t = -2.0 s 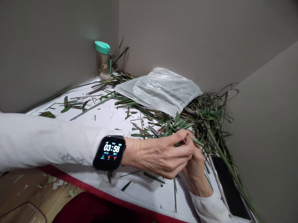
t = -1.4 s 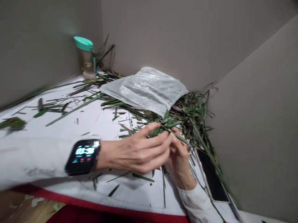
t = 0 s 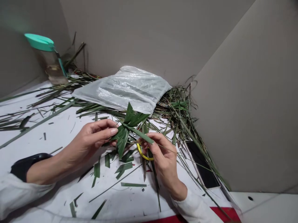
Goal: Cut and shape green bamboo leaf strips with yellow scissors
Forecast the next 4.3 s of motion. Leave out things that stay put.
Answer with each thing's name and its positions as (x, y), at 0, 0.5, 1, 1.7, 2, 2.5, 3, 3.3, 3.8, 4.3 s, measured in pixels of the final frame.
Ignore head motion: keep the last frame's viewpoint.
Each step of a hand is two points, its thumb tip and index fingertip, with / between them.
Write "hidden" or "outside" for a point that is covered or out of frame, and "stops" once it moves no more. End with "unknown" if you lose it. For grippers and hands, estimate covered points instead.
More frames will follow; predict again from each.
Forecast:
green woven leaf butterfly: (127, 127) (123, 130) (118, 146) (116, 152) (116, 162) (122, 154) (121, 163) (124, 156) (129, 156) (125, 160)
left hand: (122, 129)/(118, 129) (116, 130)/(119, 123) (123, 145)/(128, 140) (117, 152)/(133, 147) (116, 160)/(135, 151) (121, 154)/(130, 153) (116, 164)/(132, 157) (116, 163)/(133, 145) (119, 133)/(124, 126) (126, 151)/(131, 146)
right hand: (149, 140)/(144, 138) (150, 138)/(145, 135) (144, 137)/(139, 139) (131, 158)/(134, 147) (135, 152)/(131, 155) (134, 152)/(134, 160) (130, 155)/(134, 152) (135, 149)/(137, 151) (144, 146)/(143, 149) (137, 148)/(135, 151)

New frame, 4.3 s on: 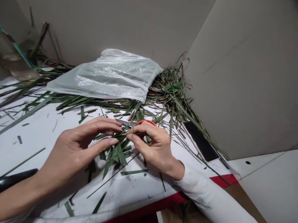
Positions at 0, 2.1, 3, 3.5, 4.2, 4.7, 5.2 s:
green woven leaf butterfly: (116, 149) hidden (115, 165) (117, 142) (117, 134) (87, 127) (43, 94)
scissors with yellow and red handles: (137, 125) (147, 118) (141, 132) (147, 127) (151, 128) (155, 124) (146, 134)
right hand: (129, 134)/(128, 137) (143, 127)/(148, 117) (129, 140)/(139, 122) (133, 127)/(148, 116) (135, 127)/(149, 118) (140, 125)/(150, 115) (136, 136)/(135, 124)

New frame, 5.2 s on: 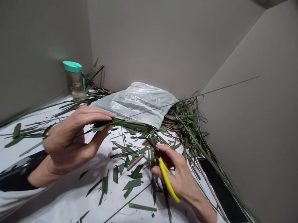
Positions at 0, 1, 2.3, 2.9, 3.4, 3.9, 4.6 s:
green woven leaf butterfly: (108, 124) (119, 154) (125, 152) (124, 144) (125, 145) (125, 145) (126, 142)
scissors with yellow and red handles: (162, 165) (159, 180) (157, 181) (157, 179) (154, 180) (155, 180) (157, 174)
left hand: (111, 125)/(117, 121) (105, 162)/(127, 143) (116, 150)/(134, 143) (125, 144)/(131, 141) (125, 144)/(130, 142) (127, 145)/(132, 143) (131, 143)/(129, 132)
right hand: (152, 165)/(152, 151) (147, 181)/(143, 166) (147, 179)/(145, 172) (141, 184)/(145, 165) (141, 183)/(147, 186) (143, 180)/(154, 189) (144, 173)/(158, 189)

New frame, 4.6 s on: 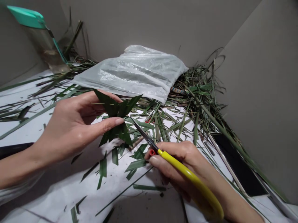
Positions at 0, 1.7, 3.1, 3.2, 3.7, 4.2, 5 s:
green woven leaf butterfly: (118, 118) (109, 109) (111, 120) (111, 121) (107, 122) (99, 125) (97, 128)
scissors with yellow and red handles: (164, 156) (162, 155) (152, 163) (152, 164) (151, 166) (150, 167) (152, 167)
left hand: (126, 119)/(121, 104) (116, 106)/(112, 103) (117, 122)/(120, 117) (117, 123)/(119, 119) (112, 123)/(113, 121) (110, 125)/(112, 124) (108, 130)/(111, 130)
right hand: (147, 156)/(166, 173) (143, 164)/(151, 173) (144, 157)/(150, 160) (145, 157)/(151, 158) (153, 157)/(150, 153) (155, 163)/(148, 146) (151, 159)/(149, 158)

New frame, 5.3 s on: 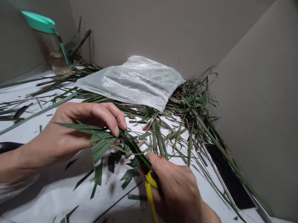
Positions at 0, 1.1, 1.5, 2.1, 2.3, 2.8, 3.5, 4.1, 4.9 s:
green woven leaf butterfly: (105, 137) (109, 108) (124, 114) (158, 125) (168, 117) (155, 119) (153, 124) (150, 124) (148, 130)
scissors with yellow and red handles: (149, 177) (157, 151) (154, 149) (168, 147) stops
left hand: (116, 136)/(117, 139) (109, 106)/(111, 95) unknown
right hand: (147, 169)/(147, 177) (158, 149)/(158, 149) (158, 147)/(156, 140) (178, 140)/(174, 148) (176, 136)/(173, 139) (162, 140)/(162, 144) (157, 140)/(157, 144) (154, 141)/(154, 142) (164, 133)/(159, 151)

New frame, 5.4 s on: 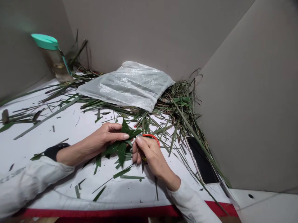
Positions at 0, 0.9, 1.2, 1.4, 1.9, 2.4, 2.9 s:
green woven leaf butterfly: (124, 139) (122, 135) (123, 137) (123, 139) (125, 136) (125, 134) (143, 116)
left hand: (132, 136)/(130, 136) (130, 133)/(127, 135) (130, 133)/(126, 141) (130, 135)/(122, 145) (128, 131)/(126, 138) (127, 127)/(129, 126) (124, 121)/(128, 121)
right hand: (136, 136)/(133, 153) (134, 138)/(129, 152) (134, 137)/(131, 147) (134, 138)/(130, 152) (135, 139)/(131, 150) (136, 137)/(134, 147) (149, 126)/(145, 127)

